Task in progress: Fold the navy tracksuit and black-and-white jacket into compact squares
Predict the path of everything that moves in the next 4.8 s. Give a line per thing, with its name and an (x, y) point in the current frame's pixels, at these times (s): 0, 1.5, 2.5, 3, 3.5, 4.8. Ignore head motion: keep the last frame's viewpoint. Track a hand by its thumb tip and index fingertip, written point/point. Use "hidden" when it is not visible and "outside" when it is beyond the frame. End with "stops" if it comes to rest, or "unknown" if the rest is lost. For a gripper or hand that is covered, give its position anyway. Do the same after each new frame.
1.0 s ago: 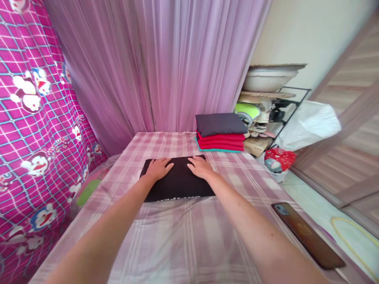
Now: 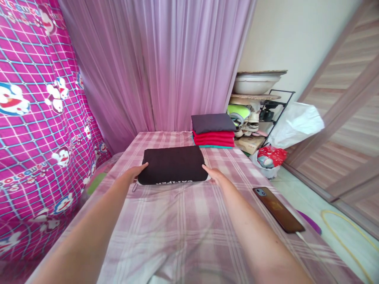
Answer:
black-and-white jacket: (174, 165) (219, 152) stops
phone in brown case: (278, 209) (278, 209) (276, 207) (267, 197) hidden (255, 193)
right hand: (200, 165)/(202, 172) (215, 147)/(216, 145) (262, 199)/(265, 195) (256, 187)/(251, 187) unknown

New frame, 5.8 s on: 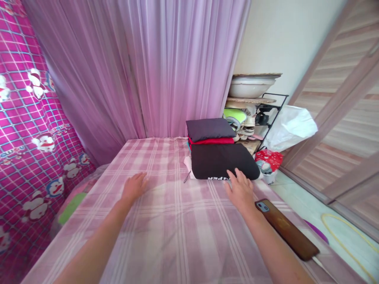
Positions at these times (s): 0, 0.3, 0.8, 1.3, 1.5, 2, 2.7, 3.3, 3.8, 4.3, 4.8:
black-and-white jacket: (223, 162) (223, 162) (223, 162) (223, 162) (223, 162) (223, 161) (179, 165) (182, 167) (172, 192) (169, 218) (164, 215)
left hand: (147, 180)/(146, 175) (149, 170)/(147, 165) (147, 167)/(144, 162) (152, 203)/(152, 193) (152, 202)/(152, 193) (189, 167)/(186, 166) (142, 160)/(138, 158) (190, 146)/(186, 145) (166, 146)/(155, 156) (167, 181)/(171, 178) (133, 149)/(134, 151)
right hand: (225, 182)/(226, 173) (209, 170)/(211, 161) (208, 169)/(209, 161) (224, 190)/(221, 184) (233, 189)/(229, 186) (245, 186)/(240, 184) (250, 185)/(245, 182) (234, 187)/(228, 185) stops

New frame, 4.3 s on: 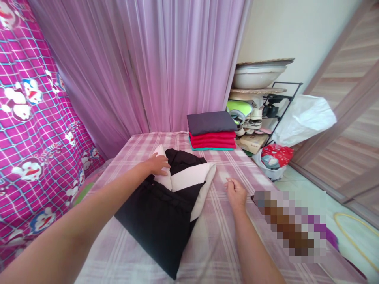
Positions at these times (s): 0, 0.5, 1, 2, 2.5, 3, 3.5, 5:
black-and-white jacket: (166, 207) (160, 204) (162, 204) (157, 217) (166, 230) (171, 208) (161, 206) (144, 148)
left hand: (165, 174)/(169, 171) (133, 143)/(134, 145) (149, 177)/(144, 174) (188, 178)/(186, 174) (194, 184)/(194, 179) (167, 129)/(168, 129) (173, 119)/(174, 123) (134, 162)/(136, 159)
right hand: (229, 179)/(225, 179) (229, 180)/(225, 180) (228, 180)/(224, 180) (233, 179)/(229, 178) (247, 178)/(241, 178) (243, 178)/(238, 179) (195, 154)/(201, 141) (173, 154)/(167, 143)

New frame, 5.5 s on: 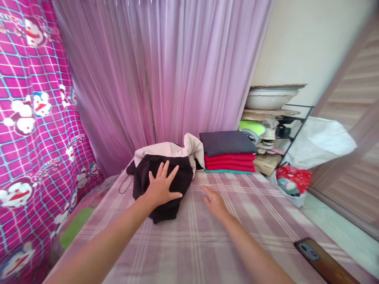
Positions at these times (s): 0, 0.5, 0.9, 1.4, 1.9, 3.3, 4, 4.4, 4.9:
black-and-white jacket: (166, 174) (174, 166) (190, 188) stops
navy tracksuit: (227, 143) (227, 143) (227, 143) (230, 141) (190, 196) (236, 227) (181, 137) (172, 155) (177, 155)
left hand: (177, 193)/(177, 167) (179, 172)/(175, 157) (204, 154)/(201, 153) (209, 147)/(206, 148) (170, 167)/(168, 168) (202, 234)/(196, 232) (163, 122)/(163, 125) (172, 171)/(167, 165) (184, 165)/(180, 154)
right hand: (205, 198)/(199, 187) (215, 202)/(207, 199) (218, 198)/(212, 194) (229, 195)/(223, 191) (250, 194)/(245, 191) (245, 193)/(239, 191) (243, 193)/(237, 191) (241, 193)/(235, 191) (240, 192)/(234, 191)

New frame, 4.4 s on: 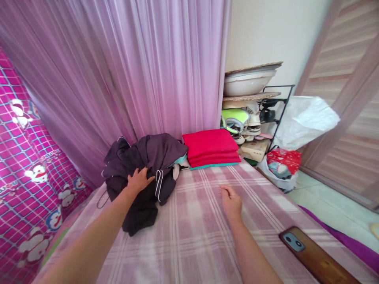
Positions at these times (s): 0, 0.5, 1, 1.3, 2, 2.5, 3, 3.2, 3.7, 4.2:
red garment: (210, 143) (210, 143) (210, 143) (210, 143) (211, 143) (213, 145) (206, 222) (205, 222) (213, 232) (152, 133)
left hand: (153, 176)/(148, 170) (162, 169)/(157, 157) (149, 178)/(155, 173) (162, 171)/(160, 168) (189, 155)/(188, 154) (193, 161)/(192, 161) (176, 250)/(175, 249) (182, 215)/(181, 208) (199, 273)/(190, 268) (128, 106)/(125, 109)
right hand: (223, 189)/(219, 187) (222, 189)/(217, 187) (222, 189)/(218, 188) (221, 189)/(216, 188) (221, 189)/(215, 187) (236, 186)/(233, 184) (253, 187)/(252, 185) (251, 188)/(249, 184) (249, 188)/(247, 185) (245, 187)/(243, 184)

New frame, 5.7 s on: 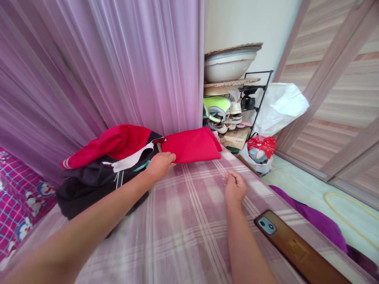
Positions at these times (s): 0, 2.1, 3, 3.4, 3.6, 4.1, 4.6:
red garment: (189, 147) (118, 166) (115, 165) stops
red garment: (214, 140) (214, 140) (193, 145) (188, 186) (183, 220) (179, 240) (92, 136)
left hand: (174, 165)/(172, 166) (117, 161)/(114, 162) (177, 165)/(178, 166) unknown
right hand: (229, 175)/(226, 172) (223, 176)/(220, 173) (220, 175)/(217, 173) (236, 175)/(235, 173) (233, 175)/(233, 173) (233, 176)/(233, 173) (229, 176)/(228, 173)

